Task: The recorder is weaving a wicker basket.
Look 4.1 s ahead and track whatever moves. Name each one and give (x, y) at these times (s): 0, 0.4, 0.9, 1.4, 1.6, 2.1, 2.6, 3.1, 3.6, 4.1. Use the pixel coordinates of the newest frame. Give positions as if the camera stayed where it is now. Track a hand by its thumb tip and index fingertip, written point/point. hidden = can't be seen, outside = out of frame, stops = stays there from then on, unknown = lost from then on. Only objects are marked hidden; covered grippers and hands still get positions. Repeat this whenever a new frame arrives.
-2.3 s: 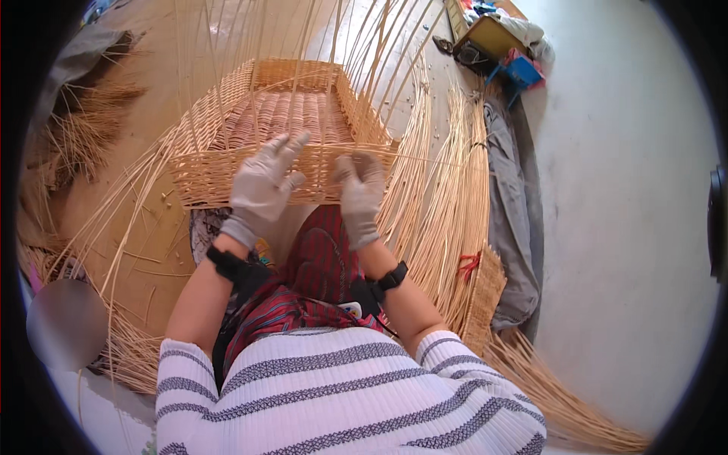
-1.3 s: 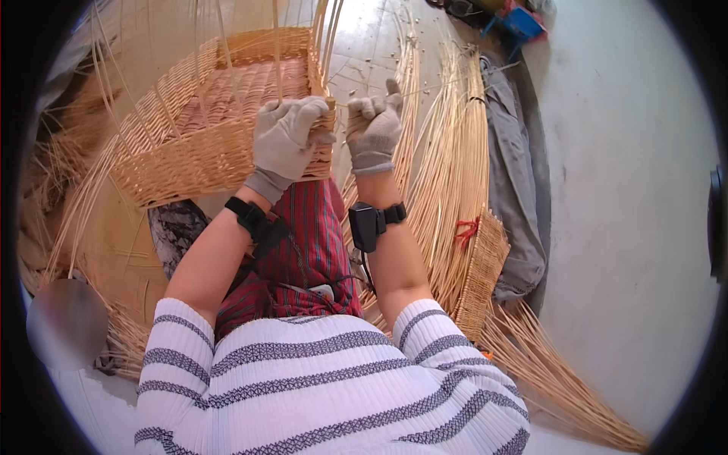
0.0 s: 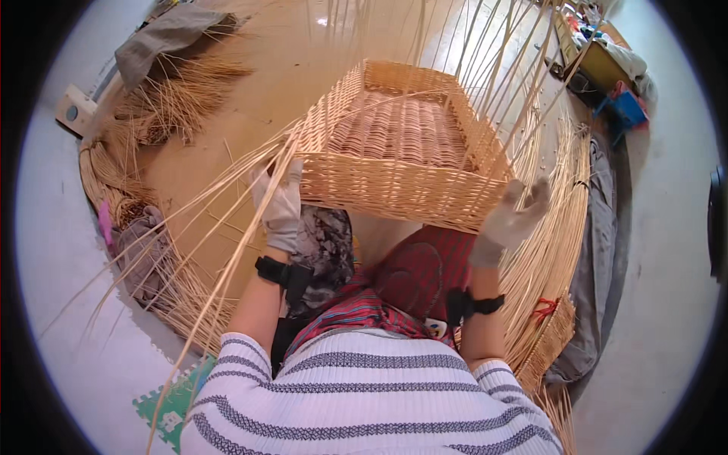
wicker basket: (398, 146) (404, 147) (396, 140) (381, 141) (381, 141) (397, 143) (397, 146) (411, 151) (421, 144) (415, 141)
wicker weaving strand: hidden (253, 209) (370, 95) (476, 150) (463, 148) (435, 144) (499, 175) (563, 206) (506, 167) (502, 138)
left hand: (301, 168)/(294, 154) (296, 200)/(285, 172) (336, 187)/(330, 142) (334, 175)/(343, 145) (381, 186)/(392, 154) (377, 180)/(400, 142) (421, 189)/(449, 158) (485, 184)/(497, 161) (491, 178)/(500, 170) (486, 178)/(494, 167)
right hand: (500, 181)/(513, 171) (275, 254)/(242, 240) (376, 111)/(374, 102) (434, 148)/(451, 126) (448, 136)/(454, 113) (453, 177)/(463, 144) (500, 158)/(509, 139) (519, 192)/(522, 184) (500, 164)/(494, 150) (491, 137)/(489, 116)

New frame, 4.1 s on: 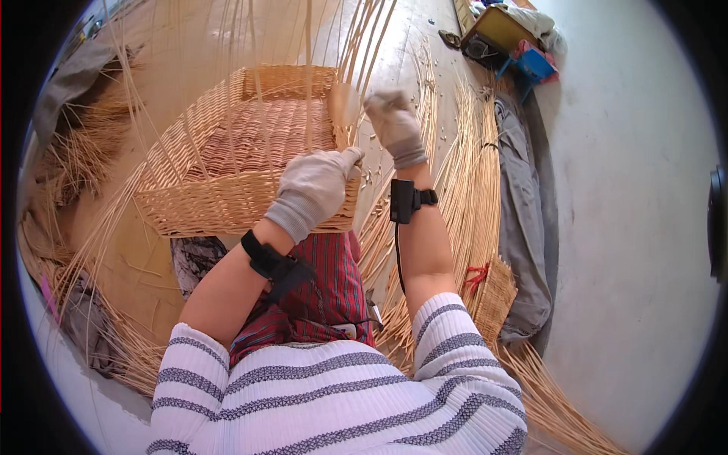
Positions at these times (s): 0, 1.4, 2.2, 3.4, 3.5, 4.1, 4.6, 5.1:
wicker basket: (259, 150) (214, 165) (215, 161) (240, 160) (238, 160) (246, 162) (248, 157) (255, 158)
left hand: (344, 168)/(355, 154) (157, 200)/(152, 188) (155, 172)/(154, 169) (205, 170)/(191, 154) (208, 172)/(191, 151) (318, 190)/(346, 161) (173, 218)/(158, 199) (165, 208)/(150, 188)
right hand: (352, 121)/(349, 99) (176, 231)/(177, 212) (262, 161)/(265, 149) (290, 159)/(301, 133) (295, 163)/(307, 138) (399, 154)/(422, 131) (165, 166)/(188, 139) (177, 138)/(185, 128)

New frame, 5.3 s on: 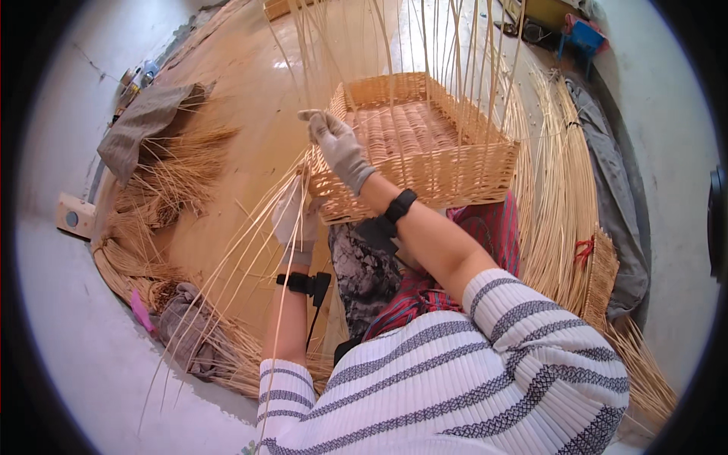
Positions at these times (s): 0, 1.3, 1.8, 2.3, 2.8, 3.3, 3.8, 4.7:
wicker basket: (409, 148) (390, 149) (387, 152) (382, 157) (386, 166) (393, 162) (397, 158) (405, 153)
short curved wicker piece: hidden hidden (488, 118) (465, 210) (428, 308) stops
left hand: (318, 198)/(303, 177) (350, 162)/(341, 146) (401, 164)/(404, 152) (395, 165)/(401, 155) (390, 165)/(404, 148) (392, 158)/(401, 136) (386, 195)/(392, 168) (340, 397)/(339, 394)
right hand: (320, 117)/(314, 115) (427, 142)/(429, 123) (431, 143)/(436, 135) (380, 119)/(364, 103) (432, 152)/(436, 118) (414, 137)/(419, 98) (428, 161)/(422, 131) (444, 236)/(436, 225)

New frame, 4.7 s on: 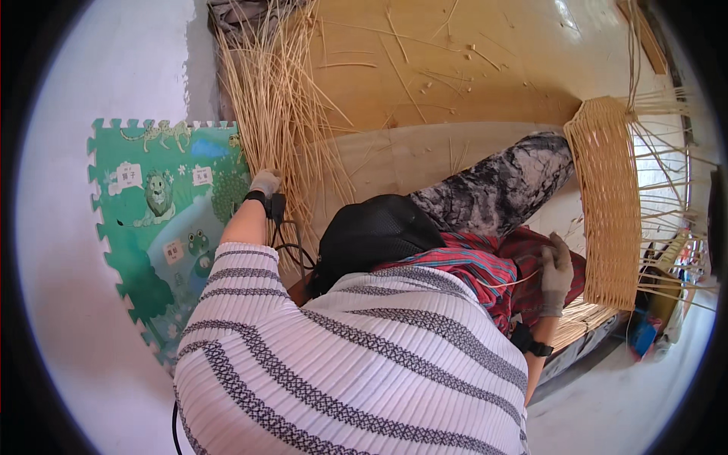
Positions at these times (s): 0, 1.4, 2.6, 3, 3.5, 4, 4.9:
straight wicker strand: hidden hidden (576, 288) (560, 317) stops
long thin wicker strand: hidden hidden (574, 420) (616, 361) (655, 298) (635, 315) (622, 335)
left hand: (280, 180)/(280, 175) (321, 139)/(320, 137) (564, 224)/(570, 230) (555, 279)/(571, 280) (601, 247)/(639, 260) (610, 254)/(632, 267) (616, 277)/(632, 281)
right hand: (547, 251)/(551, 238) (553, 259)/(557, 246) (594, 351)/(594, 347) (631, 292)/(626, 288) (661, 285)/(667, 283) (609, 323)/(619, 326) (619, 322)/(621, 312)

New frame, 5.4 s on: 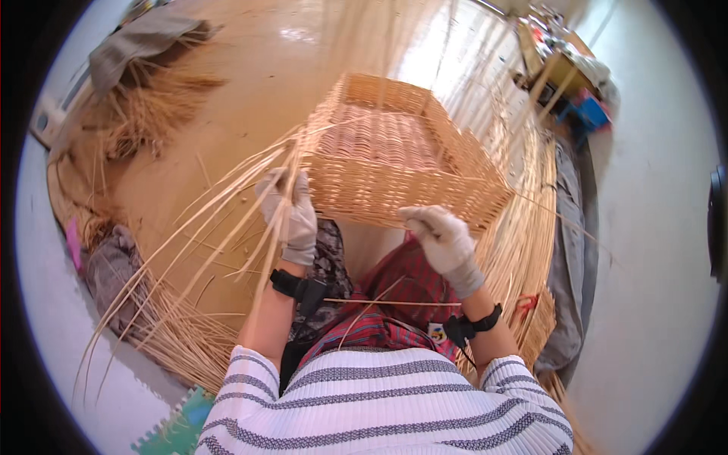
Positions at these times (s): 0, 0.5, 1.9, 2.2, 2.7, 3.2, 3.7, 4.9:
left hand: (310, 176)/(298, 165) (298, 172)/(291, 164) (308, 144)/(303, 136) (309, 168)/(301, 145) (362, 155)/(355, 128) (368, 154)/(362, 144) (420, 184)/(446, 157) (282, 185)/(277, 173)
right hand: (410, 221)/(401, 211) (275, 228)/(270, 206) (407, 137)/(415, 113) (439, 178)/(438, 174) (435, 120)/(461, 83) (449, 136)/(483, 116) (508, 178)/(526, 156) (319, 203)/(309, 190)

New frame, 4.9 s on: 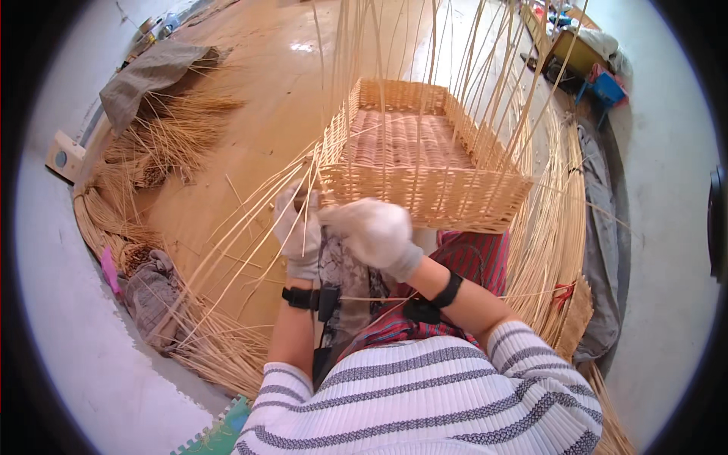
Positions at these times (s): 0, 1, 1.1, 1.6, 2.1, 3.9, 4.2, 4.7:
left hand: (308, 200)/(302, 189) (408, 157)/(407, 146) (406, 157)/(403, 147) (410, 166)/(402, 132) (419, 153)/(406, 151) (318, 182)/(309, 168) (319, 181)/(310, 167) (319, 162)/(316, 153)
right hand: (343, 215)/(332, 204) (438, 174)/(441, 161) (432, 183)/(434, 167) (451, 145)/(459, 120) (442, 165)/(457, 131) (294, 225)/(285, 209) (313, 232)/(304, 220) (381, 170)/(375, 167)

